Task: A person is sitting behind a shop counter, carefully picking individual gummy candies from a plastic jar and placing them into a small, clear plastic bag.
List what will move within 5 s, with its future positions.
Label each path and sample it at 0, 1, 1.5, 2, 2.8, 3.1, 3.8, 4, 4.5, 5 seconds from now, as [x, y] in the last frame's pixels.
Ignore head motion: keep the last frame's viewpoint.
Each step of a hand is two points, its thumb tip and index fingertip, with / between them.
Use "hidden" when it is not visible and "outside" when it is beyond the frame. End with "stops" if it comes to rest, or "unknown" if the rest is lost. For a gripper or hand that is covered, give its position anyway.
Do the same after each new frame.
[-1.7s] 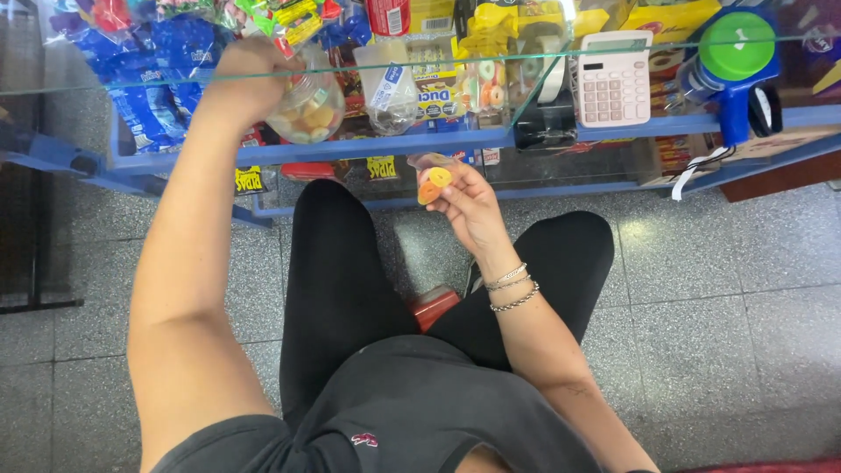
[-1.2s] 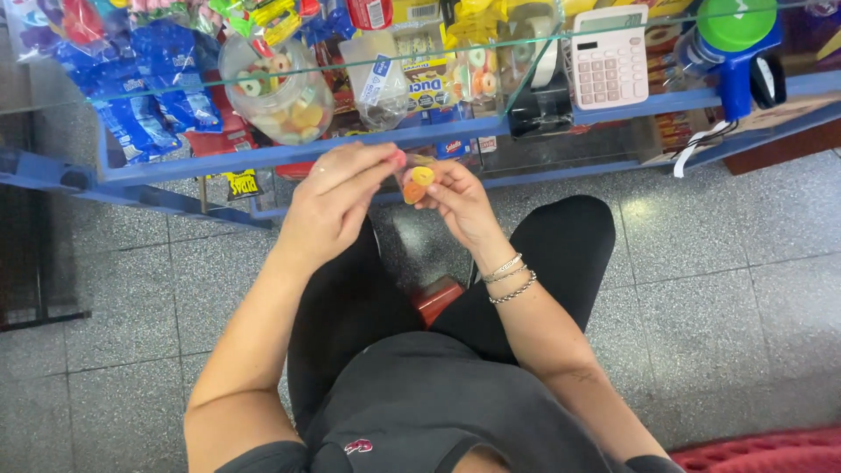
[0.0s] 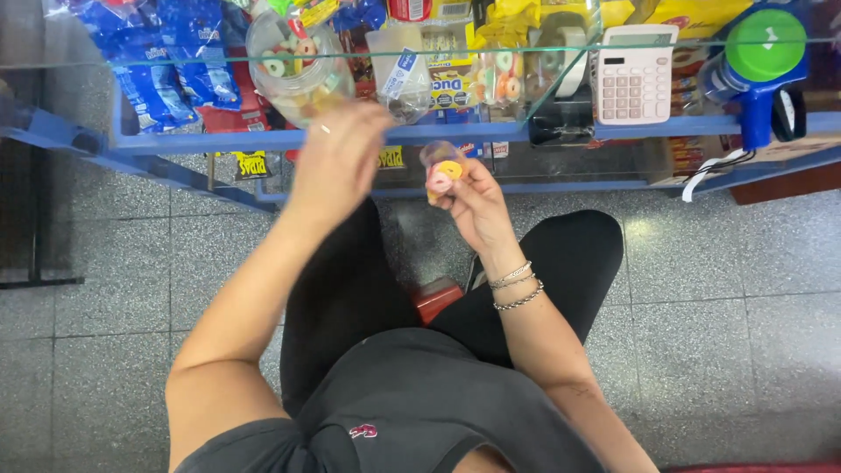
green gummy ring: hidden hidden hidden hidden hidden hidden hidden [382, 150] [443, 175] [441, 181]
left hand: [380, 138]/[393, 121] [306, 38]/[272, 23] [311, 30]/[285, 25] [303, 49]/[243, 1] [310, 42]/[274, 60] [296, 50]/[278, 46] [290, 63]/[307, 56] [387, 160]/[383, 143] [447, 180]/[444, 134] [436, 162]/[445, 151]
right hand: [452, 182]/[453, 172] [456, 178]/[456, 169] [455, 180]/[454, 169] [457, 178]/[454, 162] [454, 180]/[450, 164] [453, 179]/[450, 165] [448, 180]/[447, 170] [445, 182]/[447, 169] [452, 181]/[456, 174] [452, 189]/[459, 151]

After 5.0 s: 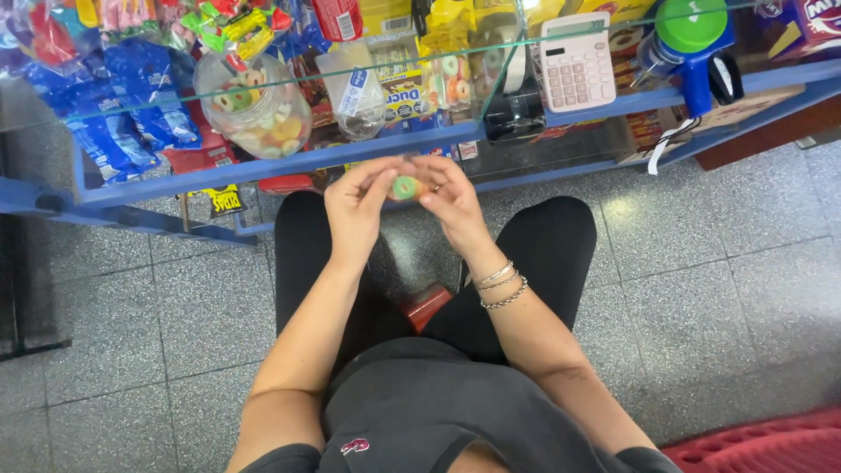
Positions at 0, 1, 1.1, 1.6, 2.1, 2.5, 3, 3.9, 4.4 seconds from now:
small clear plastic bag of gummies: [407, 184] [420, 190] [421, 189] [417, 188] [418, 190] [424, 192] [413, 195] [428, 195] [422, 189]
green gummy ring: [405, 188] [419, 189] [420, 189] [420, 185] [416, 191] [421, 193] [413, 196] [431, 195] [428, 189]
left hand: [396, 171]/[402, 159] [420, 196]/[410, 177] [423, 195]/[411, 173] [429, 205]/[413, 166] [425, 205]/[412, 168] [411, 183]/[417, 173] [405, 177]/[410, 169] [383, 171]/[392, 172] [434, 203]/[419, 177]
right hand: [417, 194]/[419, 157] [437, 174]/[435, 170] [437, 175]/[435, 170] [424, 192]/[433, 178] [426, 191]/[425, 165] [438, 178]/[434, 173] [425, 186]/[426, 173] [453, 173]/[448, 166] [429, 197]/[439, 146]

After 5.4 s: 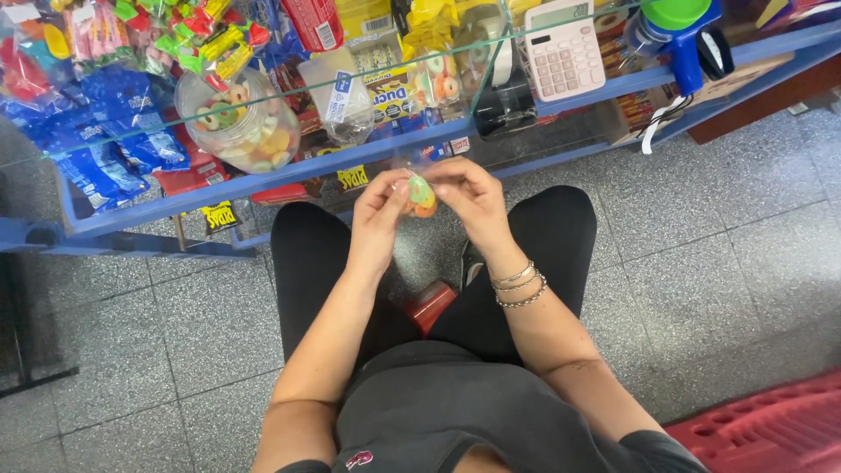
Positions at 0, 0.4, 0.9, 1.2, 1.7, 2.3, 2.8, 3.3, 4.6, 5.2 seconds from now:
small clear plastic bag of gummies: [418, 194] [420, 191] [423, 187] [419, 192] [425, 197] [430, 198] [431, 197] [426, 199] [422, 196] [427, 209]
pink and white gummy ring: [408, 196] [408, 197] [415, 197] [407, 200] [415, 204] hidden hidden [417, 205] [411, 203] [416, 212]
green gummy ring: [419, 191] [424, 193] [425, 184] [421, 192] [429, 197] [438, 202] [434, 198] [431, 198] [428, 195] [434, 205]
left hand: [405, 181]/[411, 173] [417, 188]/[408, 173] [411, 186]/[413, 170] [406, 182]/[413, 171] [409, 183]/[416, 178] [446, 211]/[424, 163] [435, 203]/[427, 187] [416, 185]/[420, 179] [405, 183]/[407, 174] [407, 200]/[411, 193]
right hand: [434, 184]/[428, 171] [442, 178]/[428, 173] [430, 182]/[433, 174] [433, 183]/[431, 167] [444, 175]/[434, 172] [432, 186]/[431, 186] [430, 183]/[428, 183] [434, 181]/[429, 177] [436, 180]/[434, 172] [445, 186]/[442, 181]

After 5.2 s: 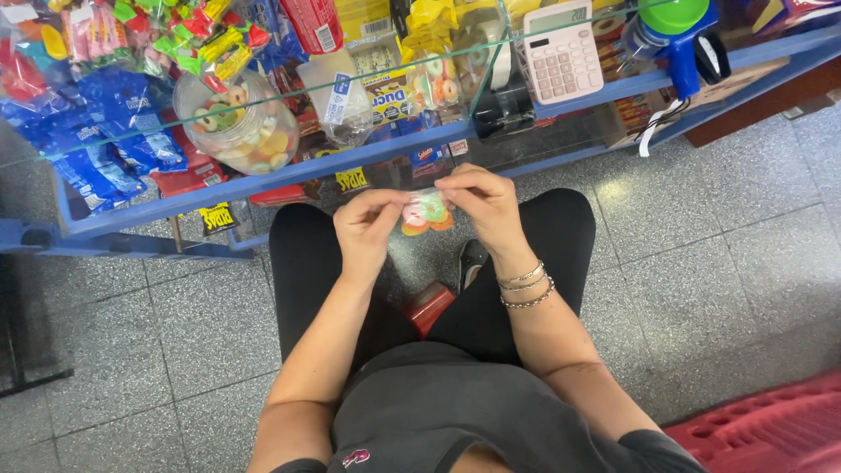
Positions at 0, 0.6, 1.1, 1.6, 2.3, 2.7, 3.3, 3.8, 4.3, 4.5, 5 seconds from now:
small clear plastic bag of gummies: [426, 212] [427, 216] [426, 211] [421, 204] [432, 198] [424, 196] [428, 197] [429, 191] [428, 198] [426, 206] [434, 214]
pink and white gummy ring: [414, 214] [415, 219] [415, 216] [412, 211] [420, 203] [413, 202] [416, 202] [416, 196] [415, 205] [413, 211] [421, 219]
green gummy ring: [432, 208] [434, 213] [433, 211] [428, 206] [435, 199] [430, 196] [435, 194] [435, 190] [434, 198] [434, 205] [440, 211]
left hand: [405, 202]/[409, 196] [400, 202]/[405, 213] [399, 194]/[400, 182] [399, 194]/[400, 168] [412, 189]/[414, 182] [404, 186]/[406, 180] [405, 186]/[407, 178] [407, 188]/[411, 183] [411, 194]/[413, 187] [407, 194]/[409, 187] [414, 205]/[418, 209]
right hand: [443, 189]/[440, 184] [450, 197]/[445, 205] [447, 192]/[441, 172] [442, 184]/[437, 178] [450, 176]/[444, 171] [439, 182]/[436, 177] [450, 179]/[446, 170] [453, 177]/[447, 175] [452, 182]/[446, 181] [452, 188]/[447, 185] [459, 193]/[454, 192]

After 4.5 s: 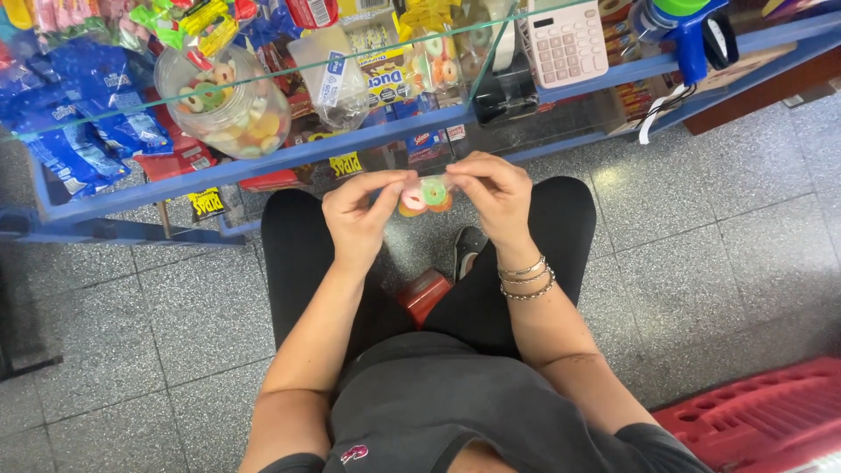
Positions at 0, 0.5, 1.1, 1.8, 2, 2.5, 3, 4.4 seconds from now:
piece of clear tape: hidden hidden hidden hidden hidden [506, 78] [523, 67] [520, 81]
left hand: [406, 180]/[408, 173] [413, 192]/[418, 197] [403, 187]/[419, 185] [415, 182]/[417, 177] [410, 181]/[412, 176] [416, 191]/[415, 184] [401, 190]/[405, 182] [403, 189]/[407, 180]
right hand: [453, 174]/[448, 171] [461, 180]/[454, 179] [456, 179]/[454, 193] [490, 156]/[481, 126] [524, 123]/[513, 114] [504, 85]/[512, 88] [523, 90]/[528, 103] [511, 105]/[524, 125]

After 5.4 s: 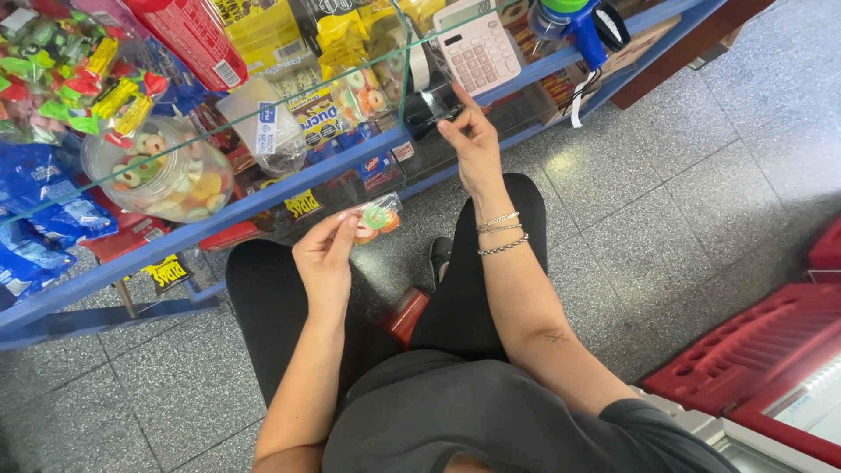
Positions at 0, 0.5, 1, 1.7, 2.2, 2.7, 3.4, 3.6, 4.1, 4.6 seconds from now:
small clear plastic bag of gummies: [376, 217] [362, 216] [357, 216] [350, 214] [354, 208] [352, 218] [346, 229] [353, 221] [359, 197] [339, 97]
pink and white gummy ring: [363, 227] [349, 227] [345, 228] [342, 231] [341, 231] [340, 231] [346, 213] [348, 208] [353, 194] [337, 93]
green gummy ring: [376, 217] [362, 215] [358, 214] [349, 215] [352, 209] [351, 214] [348, 223] [352, 216] hidden hidden
piece of clear tape: [440, 97] [476, 117] [437, 177] [357, 224] [352, 220] hidden hidden hidden hidden hidden
left hand: [354, 220]/[356, 211] [341, 217]/[340, 211] [340, 215]/[340, 208] [337, 219]/[336, 211] [340, 224]/[341, 212] [325, 221]/[328, 213] [346, 220]/[336, 210] [349, 214]/[337, 204] [322, 206]/[358, 204] [341, 112]/[322, 101]
right hand: [440, 121]/[456, 135] [496, 117]/[492, 131] [439, 167]/[437, 167] [358, 221]/[357, 226] [356, 218]/[361, 223] [350, 230]/[357, 216] [370, 237]/[356, 233] [362, 239]/[357, 217] [377, 206]/[359, 196] [389, 182]/[377, 164]

